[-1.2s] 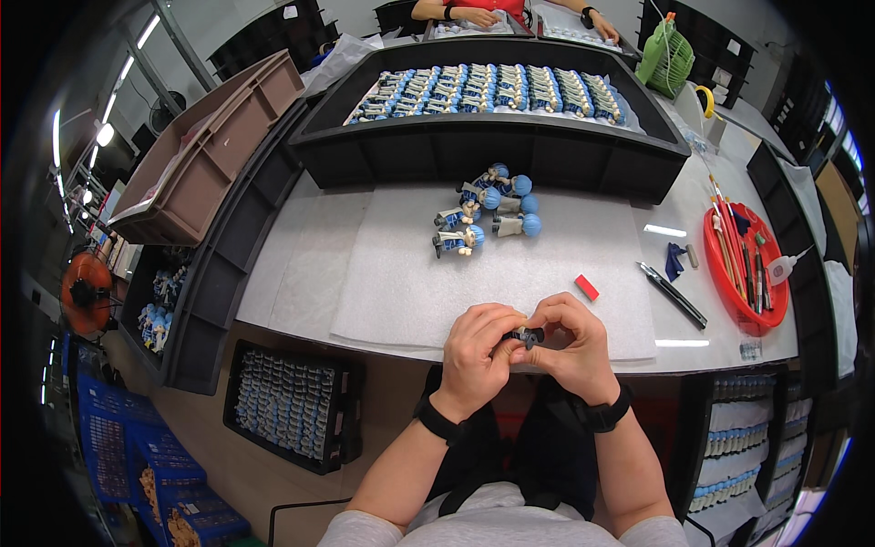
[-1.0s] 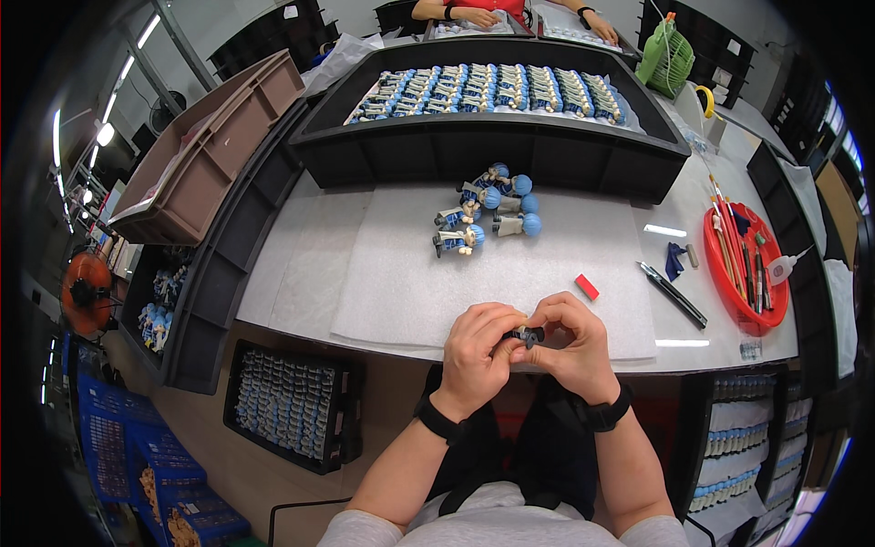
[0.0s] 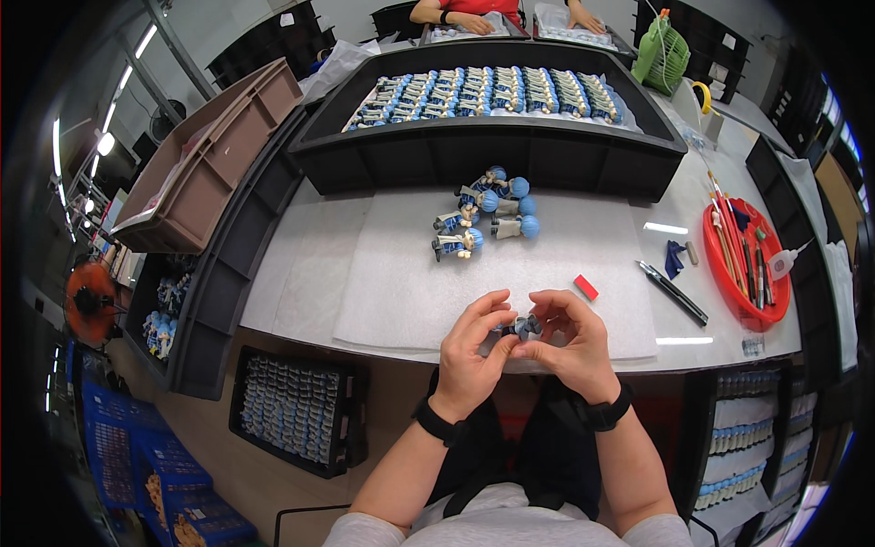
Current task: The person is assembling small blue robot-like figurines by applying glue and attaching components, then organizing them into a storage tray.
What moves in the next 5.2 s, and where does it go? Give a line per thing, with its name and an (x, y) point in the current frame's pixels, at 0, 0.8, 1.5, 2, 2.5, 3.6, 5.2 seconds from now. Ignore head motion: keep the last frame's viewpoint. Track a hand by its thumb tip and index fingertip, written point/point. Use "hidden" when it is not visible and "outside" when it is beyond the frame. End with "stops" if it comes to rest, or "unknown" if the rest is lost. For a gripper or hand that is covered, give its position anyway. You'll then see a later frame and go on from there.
blue-haired figurine: (525, 328) (616, 337) (739, 535) (733, 506) hidden hidden hidden
blue-haired figurine: (477, 200) (477, 200) (477, 200) (477, 200) (477, 200) (481, 194) (526, 309)
left hand: (513, 336)/(513, 308) (502, 337)/(489, 281) (490, 304)/(483, 273) (485, 298)/(478, 272) (471, 295)/(471, 269) (484, 207)/(494, 185) (504, 303)/(517, 284)
right hand: (516, 354)/(533, 299) (626, 363)/(620, 333) (736, 540)/(740, 539) (727, 508)/(730, 504) (729, 497)/(729, 496) (524, 327)/(524, 305) (536, 325)/(540, 313)

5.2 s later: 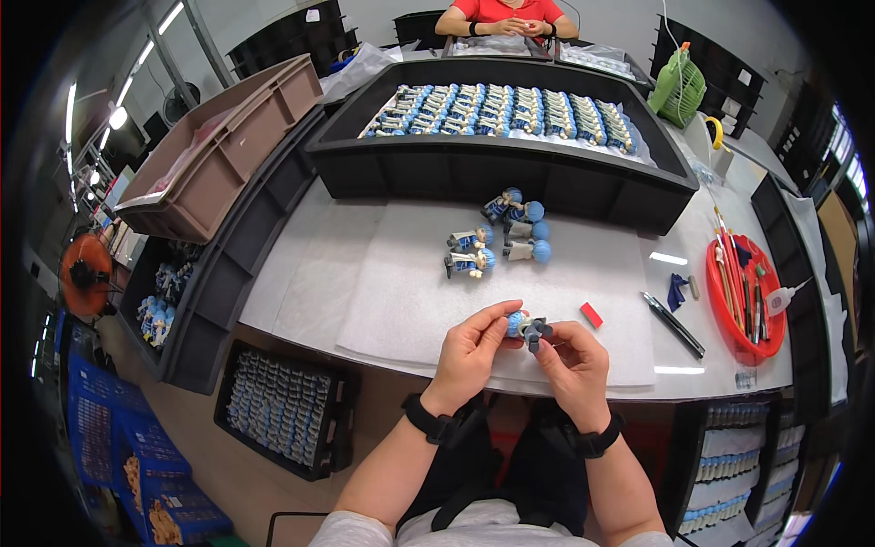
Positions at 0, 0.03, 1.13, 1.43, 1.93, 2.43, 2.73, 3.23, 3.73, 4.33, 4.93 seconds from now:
blue-haired figurine: (528, 328) (528, 328) (526, 318) (680, 334) outside (714, 528) hidden hidden hidden hidden hidden
blue-haired figurine: (525, 212) (525, 212) (525, 212) (525, 212) (525, 212) (525, 212) (525, 212) (525, 212) (531, 208) (528, 295) (548, 338)
left hand: (507, 321)/(521, 303) (507, 320)/(521, 303) (495, 322)/(497, 289) (460, 302)/(463, 280) (478, 301)/(481, 287) (483, 294)/(481, 283) (481, 298)/(480, 279) (480, 278)/(489, 262) (531, 214)/(543, 202) (527, 293)/(536, 263) (548, 335)/(552, 306)
right hand: (537, 345)/(541, 333) (537, 345)/(541, 334) (535, 337)/(542, 318) (663, 349)/(678, 321) outside (713, 529)/(717, 528) (714, 521)/(715, 520) (792, 497)/(799, 490) (568, 343)/(570, 325) (564, 342)/(567, 326) (596, 326)/(596, 303)

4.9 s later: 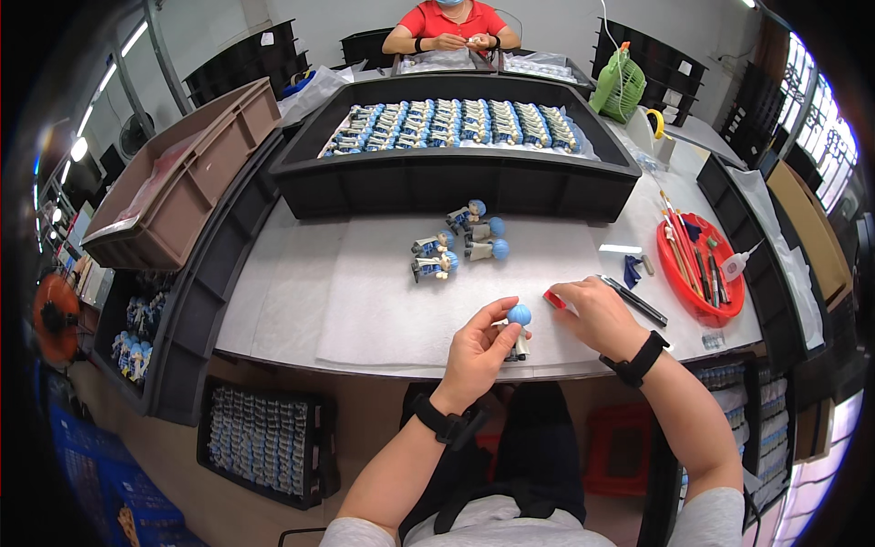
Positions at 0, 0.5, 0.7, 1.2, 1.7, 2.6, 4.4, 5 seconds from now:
small red and grey sanding block: (554, 299) (559, 313) (560, 312) (563, 314) (557, 316) (553, 323) (562, 304) (568, 320)
left hand: (517, 327)/(517, 300) (527, 342)/(520, 305) (528, 344)/(522, 309) (529, 347)/(524, 314) (530, 350)/(526, 318) (530, 349)/(527, 316) (527, 352)/(528, 323) (523, 343)/(517, 307)
right hand: (560, 314)/(556, 293) (572, 322)/(558, 303) (572, 321)/(557, 303) (565, 320)/(557, 305) (558, 324)/(553, 311) (554, 327)/(557, 301) (561, 312)/(567, 293) (603, 300)/(602, 276)

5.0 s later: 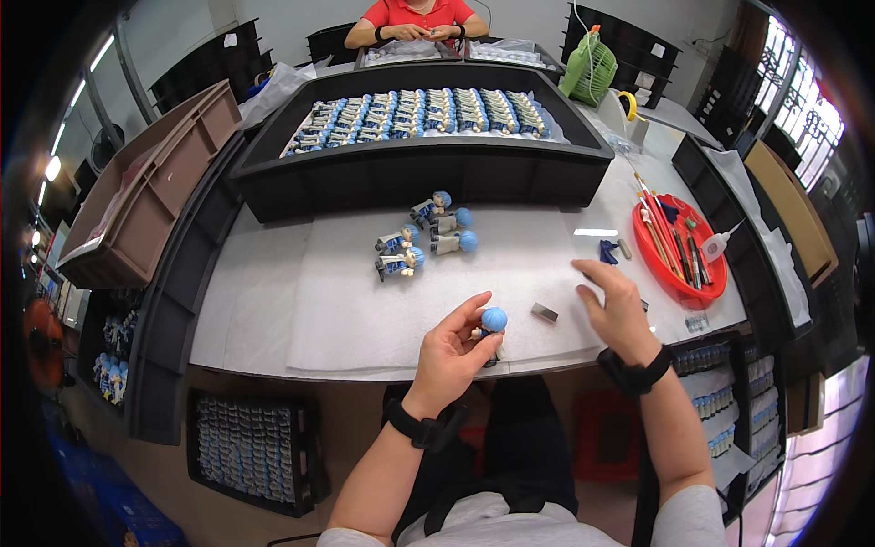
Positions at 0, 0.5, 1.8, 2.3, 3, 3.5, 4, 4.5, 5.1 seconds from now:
black pen-shaped craft knife: (643, 304) (604, 317) (531, 352) (530, 352) (532, 353) (532, 354) (529, 365) (542, 364) (533, 347)
left hand: (500, 339)/(493, 301) (506, 345)/(499, 313) (506, 350)/(497, 317) (506, 350)/(498, 318) stops
right hand: (583, 290)/(582, 265) (604, 331)/(599, 293) (511, 344)/(522, 339) (511, 344)/(522, 339) (513, 347)/(524, 341) (514, 346)/(524, 338) (518, 355)/(506, 327) (532, 356)/(528, 332) (519, 345)/(527, 332)

